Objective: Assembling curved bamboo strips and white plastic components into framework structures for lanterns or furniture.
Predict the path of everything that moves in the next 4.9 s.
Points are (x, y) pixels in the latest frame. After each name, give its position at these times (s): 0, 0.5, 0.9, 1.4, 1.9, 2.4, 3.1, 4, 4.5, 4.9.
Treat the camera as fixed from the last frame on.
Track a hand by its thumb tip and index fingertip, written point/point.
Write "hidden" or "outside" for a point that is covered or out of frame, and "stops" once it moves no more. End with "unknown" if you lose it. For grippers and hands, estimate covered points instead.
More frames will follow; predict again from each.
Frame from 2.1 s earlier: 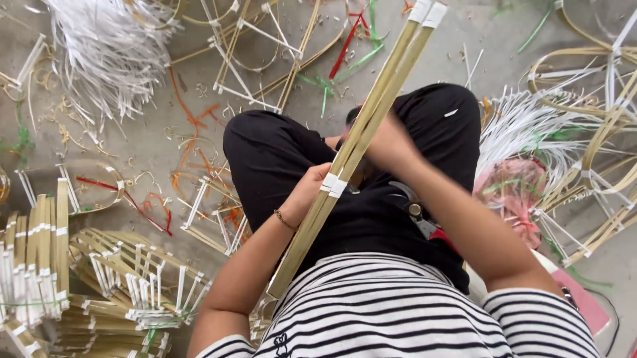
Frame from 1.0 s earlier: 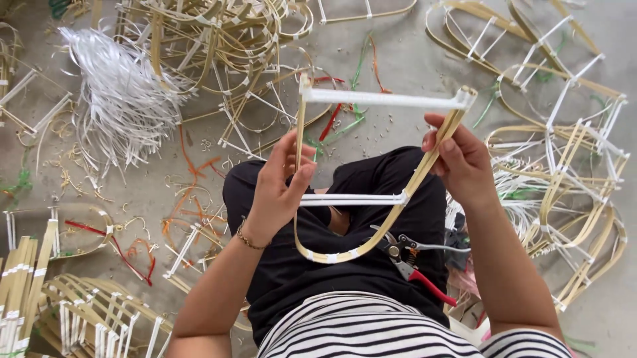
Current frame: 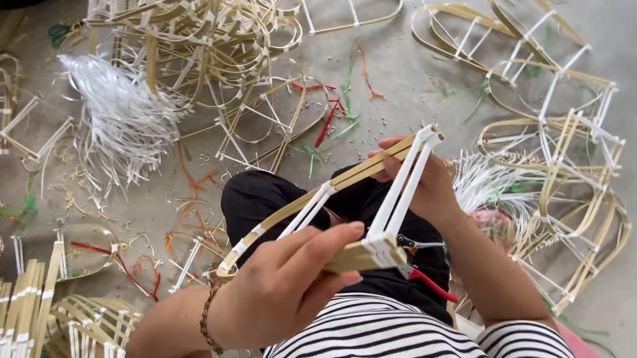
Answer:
U-shaped bamboo frame with white crossbars: (333, 204) (342, 271) (317, 230) (270, 257) (301, 303) (301, 302) (309, 293) (313, 289) (258, 206) (302, 197)
red-handled pruning shears: (413, 261) (413, 261) (413, 261) (437, 231) (384, 230) (416, 205) (393, 226) (392, 233) (400, 248) (401, 259)
left hand: (350, 277)/(350, 222) (382, 177)/(399, 155) (321, 143)/(332, 139) (311, 181)/(322, 186) (335, 214)/(346, 208) (338, 214)/(348, 210) (349, 212)/(360, 201) (354, 216)/(364, 205) (246, 112)/(256, 108) (238, 152)/(234, 140)
right hand: (389, 159)/(384, 144) (364, 202)/(358, 193) (427, 289)/(421, 238) (445, 266)/(427, 247) (396, 259)/(394, 236) (394, 256)/(397, 242) (404, 263)/(397, 212) (399, 264)/(394, 220) (418, 271)/(415, 229) (358, 232)/(360, 193)

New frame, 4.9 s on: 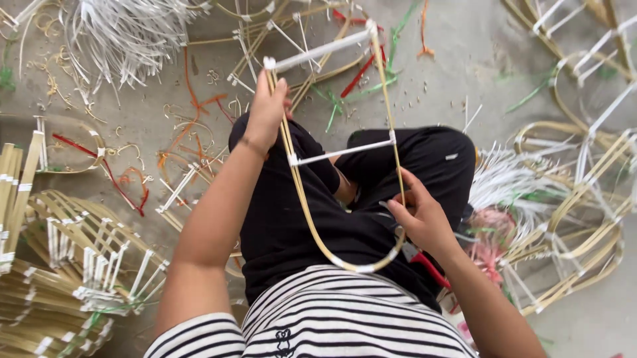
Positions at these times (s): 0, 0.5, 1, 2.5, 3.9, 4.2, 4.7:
U-shaped bamboo frame with white crossbars: (338, 154) outside hidden hidden hidden hidden hidden
U-shaped bamboo frame with white crossbars: hidden hidden (578, 167) (543, 202) (374, 118) (369, 124) (413, 141)
left hand: (280, 83)/(277, 67) (268, 131)/(270, 118) (305, 147)/(297, 132) (415, 222)/(413, 223) (310, 132)/(303, 107) (306, 127)/(308, 107) (348, 150)/(369, 133)
right hand: (391, 208)/(404, 169) outside (512, 186)/(534, 185) (385, 307)/(375, 279) (401, 188)/(413, 146) (399, 202)/(418, 153) (407, 170)/(413, 144)

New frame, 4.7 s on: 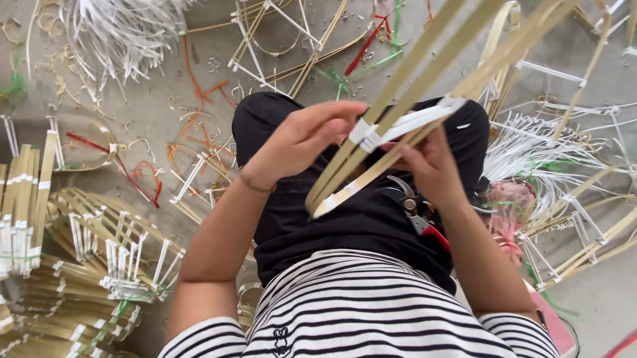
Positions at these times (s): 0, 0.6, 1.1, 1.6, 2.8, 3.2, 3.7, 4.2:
U-shaped bamboo frame with white crossbars: (408, 114) (385, 86) (357, 139) (358, 136) (335, 82) (364, 76) (341, 38) (344, 33)
left hand: (340, 126)/(361, 108) (338, 67)/(332, 58) (341, 193)/(331, 187) (341, 186)/(333, 186) (295, 98)/(308, 77) (318, 113)/(328, 92) (339, 123)/(350, 111) (351, 137)/(366, 128)
right hand: (404, 146)/(409, 119) (403, 232)/(394, 208) (356, 197)/(356, 181) (353, 191)/(357, 181) (380, 181)/(383, 148) (388, 168)/(394, 141) (535, 152)/(544, 140) (465, 222)/(480, 210)

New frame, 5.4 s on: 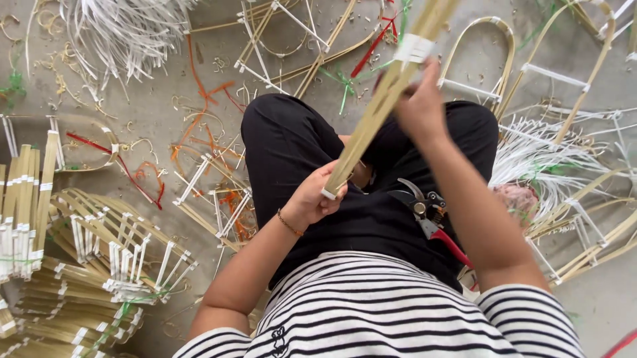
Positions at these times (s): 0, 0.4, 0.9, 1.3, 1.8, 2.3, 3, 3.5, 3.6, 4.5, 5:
U-shaped bamboo frame with white crossbars: (398, 75) (389, 83) (341, 103) (300, 145) (326, 154) (352, 125) (398, 192) (381, 171) (385, 162) (482, 90) (428, 51)
dark gray cloth: (398, 92) (376, 150) (394, 101) (403, 81) (365, 134) (429, 151) (455, 107) (423, 109) (390, 139) (410, 121) (506, 195)
left hand: (344, 178)/(354, 169) (334, 184)/(344, 176) (317, 183)/(329, 173) (307, 172)/(314, 184) (334, 171)/(338, 185) (299, 117)/(298, 106) (365, 178)/(366, 196) (362, 174)/(362, 192) (362, 165)/(367, 180) (369, 180)/(383, 160) (371, 169)/(388, 152)
right hand: (373, 101)/(403, 74) (371, 127)/(397, 89) (382, 103)/(374, 99) (384, 79)/(372, 79) (361, 124)/(358, 109) (435, 121)/(413, 106) (436, 90)/(428, 86) (411, 107)/(411, 102) (383, 137)/(383, 133) (410, 109)/(421, 100) (496, 184)/(490, 170)

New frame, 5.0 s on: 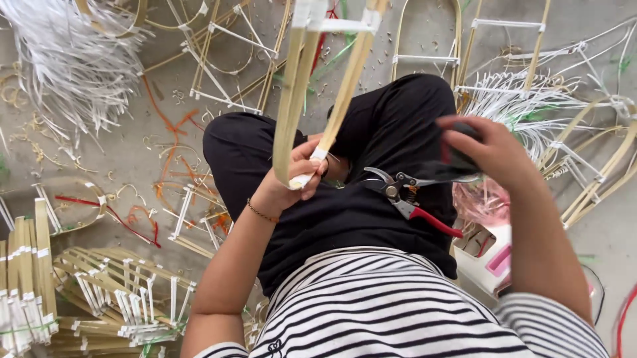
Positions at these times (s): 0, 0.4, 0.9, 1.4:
U-shaped bamboo frame with white crossbars: (333, 35) (376, 93) (333, 106) (321, 120)
dark gray cloth: (456, 149) (484, 193) hidden hidden
left hand: (318, 163)/(333, 141) (334, 201)/(359, 188) (256, 104)/(234, 54) (232, 105)/(227, 69)
right hand: (443, 141)/(437, 128) (498, 95)/(474, 40) (397, 88)/(393, 80) (374, 144)/(378, 120)

